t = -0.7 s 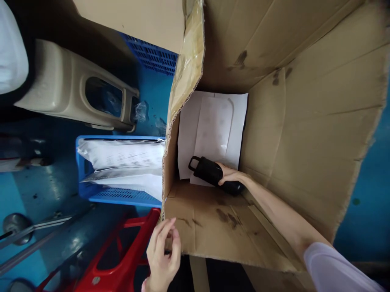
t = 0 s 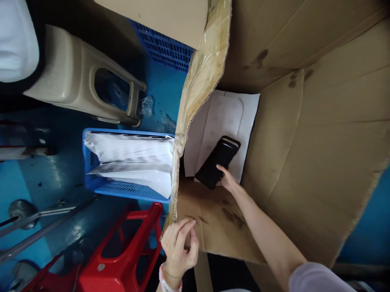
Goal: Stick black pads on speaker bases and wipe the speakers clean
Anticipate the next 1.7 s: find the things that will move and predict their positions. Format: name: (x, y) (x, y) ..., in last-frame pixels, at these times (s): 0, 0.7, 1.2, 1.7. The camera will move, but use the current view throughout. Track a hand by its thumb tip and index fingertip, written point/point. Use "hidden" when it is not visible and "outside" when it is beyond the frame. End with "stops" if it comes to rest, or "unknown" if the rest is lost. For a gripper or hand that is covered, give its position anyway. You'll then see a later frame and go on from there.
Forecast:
black speaker with handle: (216, 163) (200, 172) (201, 170) (201, 175)
right hand: (215, 164)/(215, 161) (193, 171)/(192, 172) (196, 169)/(197, 162) (195, 180)/(195, 169)

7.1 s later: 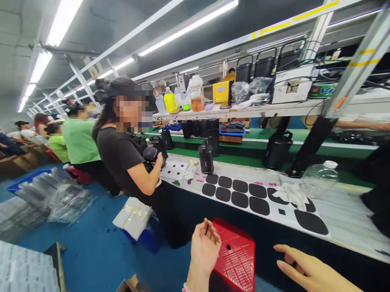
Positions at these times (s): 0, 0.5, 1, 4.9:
left hand: (208, 223)/(207, 221) (260, 224)/(265, 225) (224, 207)/(227, 206) (244, 171)/(233, 151)

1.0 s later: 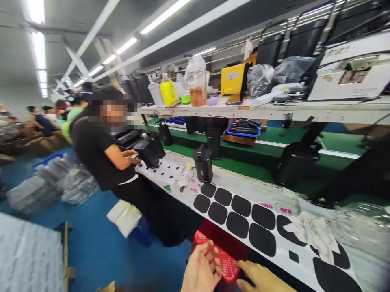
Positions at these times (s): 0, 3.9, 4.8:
left hand: (207, 244)/(211, 243) (242, 199)/(233, 166) (245, 189)/(244, 168)
right hand: (240, 277)/(233, 268) (235, 206)/(244, 183) (268, 236)/(272, 236)

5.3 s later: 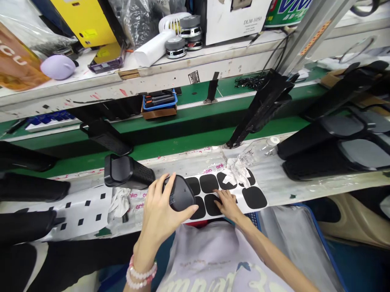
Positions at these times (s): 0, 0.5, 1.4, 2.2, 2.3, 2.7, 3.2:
black speaker with rounded base: (179, 194) (178, 194) (172, 205) stops
black adhesive pad: (213, 204) (218, 215) (144, 223) (124, 228) (124, 227) (122, 226) (122, 223)
left hand: (188, 201)/(174, 173) (188, 202)/(174, 173) (189, 224)/(150, 189) (186, 229)/(153, 186) stops
right hand: (218, 200)/(213, 194) (229, 216)/(228, 223) (197, 190)/(207, 188) (181, 194)/(191, 192) (181, 194)/(191, 192) (180, 194)/(188, 191) (180, 193)/(188, 191)

